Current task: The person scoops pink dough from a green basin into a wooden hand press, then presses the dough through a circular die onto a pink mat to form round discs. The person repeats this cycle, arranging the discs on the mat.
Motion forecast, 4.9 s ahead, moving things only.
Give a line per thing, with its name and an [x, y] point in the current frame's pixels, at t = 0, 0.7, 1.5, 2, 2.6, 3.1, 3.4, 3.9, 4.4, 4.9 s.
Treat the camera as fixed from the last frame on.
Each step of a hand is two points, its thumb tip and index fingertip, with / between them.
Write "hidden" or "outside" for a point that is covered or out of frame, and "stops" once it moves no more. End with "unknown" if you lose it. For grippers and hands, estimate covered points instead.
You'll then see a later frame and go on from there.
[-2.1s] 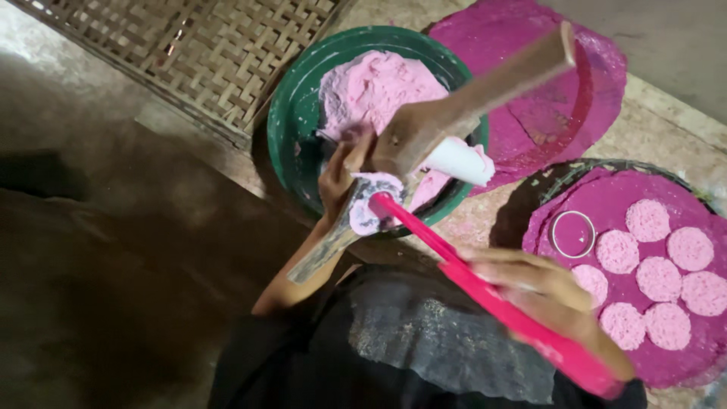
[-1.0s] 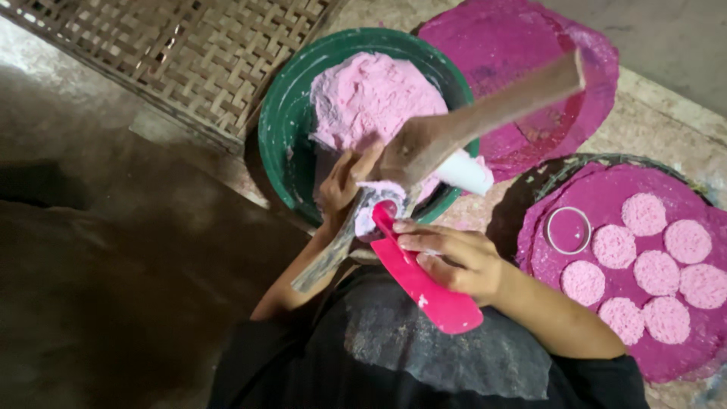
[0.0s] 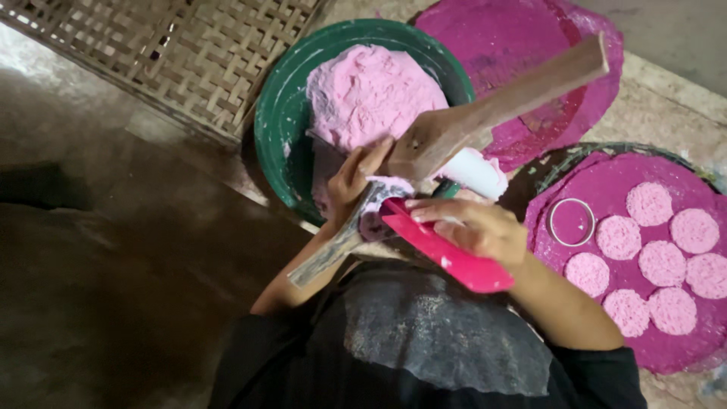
wooden hand press: [403, 176] [382, 180] [378, 164] [343, 162] [391, 180] [278, 145] [289, 148] [296, 139] [331, 135] [396, 140]
pink plastic spatula: [443, 248] [496, 314] [425, 288] [563, 182] [506, 133] stops
wooden-handled dough knife: hidden hidden hidden hidden hidden [347, 154] [348, 140] [361, 155] [438, 179] [403, 165]
left hand: [391, 174]/[384, 141] [356, 159]/[350, 142] [359, 155]/[343, 134] [358, 155]/[343, 130] [360, 168]/[359, 151] [315, 166]/[310, 163] [326, 166]/[323, 167] [328, 159]/[322, 156] [347, 152]/[336, 134] [392, 164]/[389, 129]
right hand: [430, 249]/[437, 246] [501, 327]/[488, 285] [428, 268]/[440, 279] [539, 208]/[562, 190] [449, 235]/[434, 223] [394, 195]/[394, 163] [380, 149]/[367, 132] [390, 171]/[383, 159] [481, 196]/[456, 178] [436, 171]/[414, 145]

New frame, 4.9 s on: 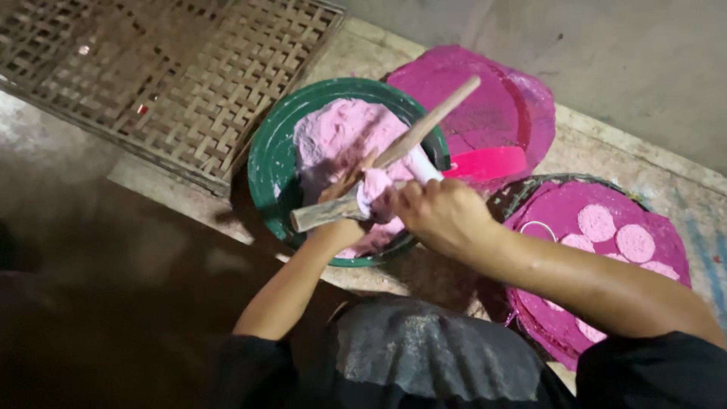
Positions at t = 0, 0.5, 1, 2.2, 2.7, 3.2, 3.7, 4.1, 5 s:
wooden hand press: [377, 180] [356, 174] [345, 174] [348, 129] [372, 150] [372, 162] [579, 326] [610, 348] [561, 330]
wooden-handled dough knife: [390, 198] [403, 195] [395, 196] [392, 190] [418, 188] [393, 204] [362, 225] stops
white ring mold: [536, 236] [536, 236] [536, 236] [536, 236] [536, 236] [536, 236] [536, 236] [536, 236] [570, 242]
left hand: [374, 201]/[370, 170] [354, 194]/[350, 150] [349, 193]/[355, 151] [357, 138]/[323, 91] [353, 156]/[363, 117] [359, 205]/[374, 193] [523, 327]/[540, 315] [570, 366]/[578, 353] [532, 256]/[549, 229]
right hand: [417, 203]/[396, 181] [459, 202]/[438, 185] [463, 215]/[447, 190] [404, 214]/[401, 187] [447, 205]/[429, 194] [452, 192]/[447, 136] [687, 366]/[695, 318] outside outside/[555, 376]

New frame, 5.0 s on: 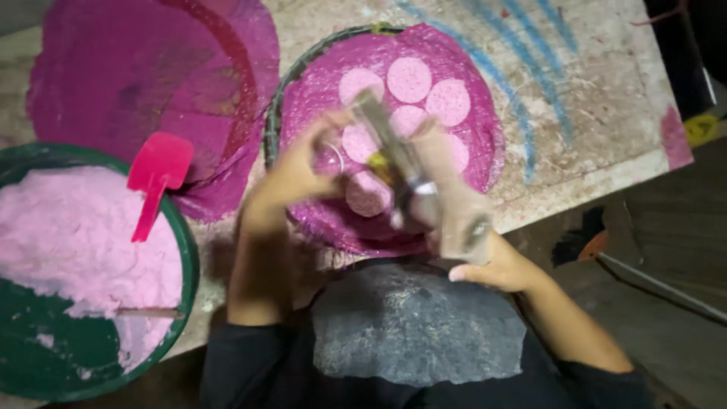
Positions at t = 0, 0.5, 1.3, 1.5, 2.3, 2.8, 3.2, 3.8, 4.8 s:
wooden hand press: [426, 193] [491, 165] [425, 179] [404, 199] [378, 177] [363, 163] [381, 164] [355, 157] [544, 139]
white ring mold: [326, 161] [349, 202] [349, 202] [349, 202] [349, 202] [349, 202] [349, 202] [349, 202] [327, 148]
left hand: [345, 165]/[340, 124] [310, 183]/[274, 155] [337, 168]/[331, 114] [274, 149]/[337, 88] [266, 145]/[283, 138] [256, 109]/[271, 112] [280, 120]/[296, 118] [256, 114]/[285, 109] [352, 166]/[291, 106]
right hand: [456, 276]/[446, 232] [480, 242]/[467, 204] [486, 226]/[434, 224] [469, 209]/[439, 244] [424, 174]/[438, 209] [407, 168]/[420, 184] [427, 165]/[441, 195] [416, 173]/[412, 180] [572, 198]/[525, 166]

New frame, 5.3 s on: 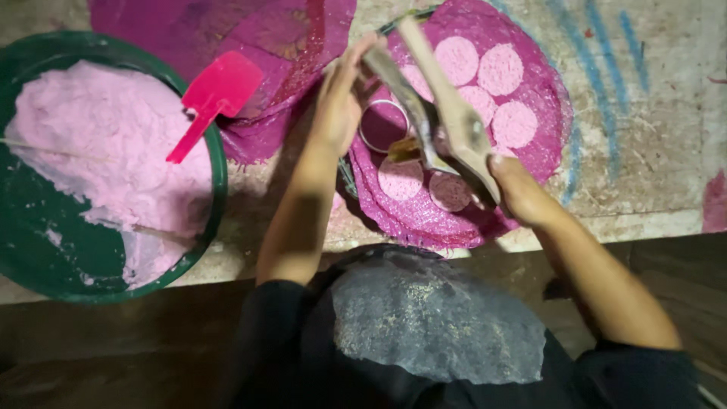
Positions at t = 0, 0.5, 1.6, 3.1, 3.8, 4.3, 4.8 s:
wooden hand press: [443, 125] [433, 96] [407, 88] [596, 144] [330, 308] [252, 335] [139, 189]
left hand: [360, 49]/[362, 23] outside [301, 16]/[328, 39] [373, 137]/[372, 134] [345, 275]/[350, 262] [228, 326]/[226, 286] [166, 234]/[177, 221]
right hand: [492, 149]/[469, 184] [477, 104]/[458, 149] [452, 93]/[464, 115] [612, 202]/[560, 186] [375, 274]/[376, 227] [315, 327]/[329, 288] [226, 146]/[170, 116]

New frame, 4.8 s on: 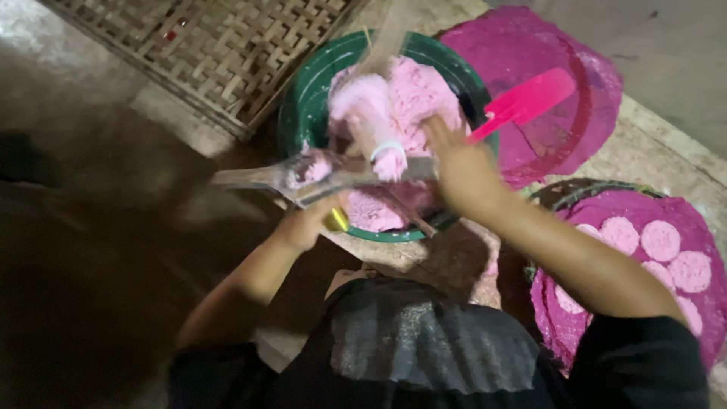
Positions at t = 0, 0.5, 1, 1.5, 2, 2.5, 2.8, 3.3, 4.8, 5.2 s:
wooden hand press: [358, 153] [298, 131] [370, 154] [331, 111] [352, 134] [257, 104] [395, 165] [578, 276] [630, 244] [637, 239]
wooden-handled dough knife: [407, 211] [430, 163] [406, 184] [373, 178] [415, 175] [413, 159] [402, 152] [382, 138] stops
left hand: [346, 195]/[357, 192] [306, 131]/[297, 111] [364, 175]/[360, 160] [354, 134]/[301, 83] [358, 146]/[323, 94] [280, 132]/[272, 109] [380, 207]/[397, 195] [523, 256]/[531, 241] [595, 151]/[608, 164] [616, 142]/[642, 170]
right hand: [441, 171]/[428, 127] [484, 174]/[458, 160] [455, 209]/[430, 182] [411, 203]/[398, 182] [440, 185]/[426, 188] [463, 175]/[454, 160] [486, 146]/[458, 91] [670, 335]/[711, 325] [620, 295]/[586, 320] [621, 288]/[586, 301]

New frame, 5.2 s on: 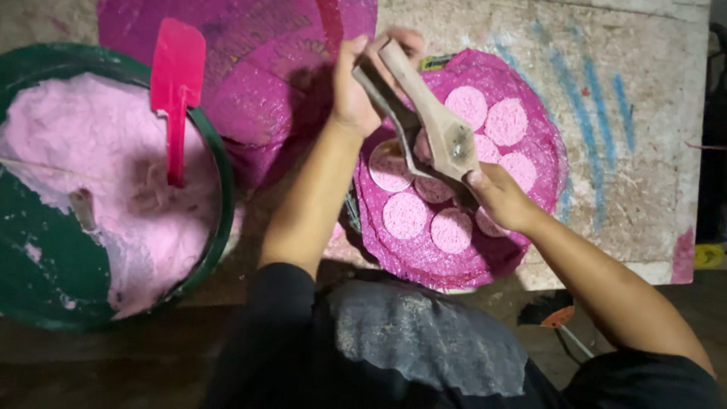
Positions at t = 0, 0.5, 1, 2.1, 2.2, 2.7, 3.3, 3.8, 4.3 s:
wooden hand press: [432, 134] [478, 129] [544, 173] [246, 88] [254, 92] stops
white ring mold: [391, 166] [392, 166] [390, 165] [300, 232] [301, 232] [297, 233] stops
pink mat with dough discs: [461, 170] [461, 170] [461, 170] [461, 170] [461, 170] [445, 172] [456, 178] [524, 181] [673, 86]
left hand: [365, 32]/[409, 48] [364, 170]/[382, 145] [372, 180]/[389, 140] [307, 236]/[296, 199] [310, 227]/[306, 195] [352, 181]/[342, 150] [335, 181]/[336, 162] [378, 142]/[384, 111] [570, 16]/outside
right hand: [467, 168]/[456, 186] [498, 175]/[459, 177] [537, 234]/[505, 188] [291, 128]/[296, 85] [379, 114]/[392, 88] [526, 151]/[539, 138] [495, 129]/[498, 129] [553, 93]/[550, 97] outside

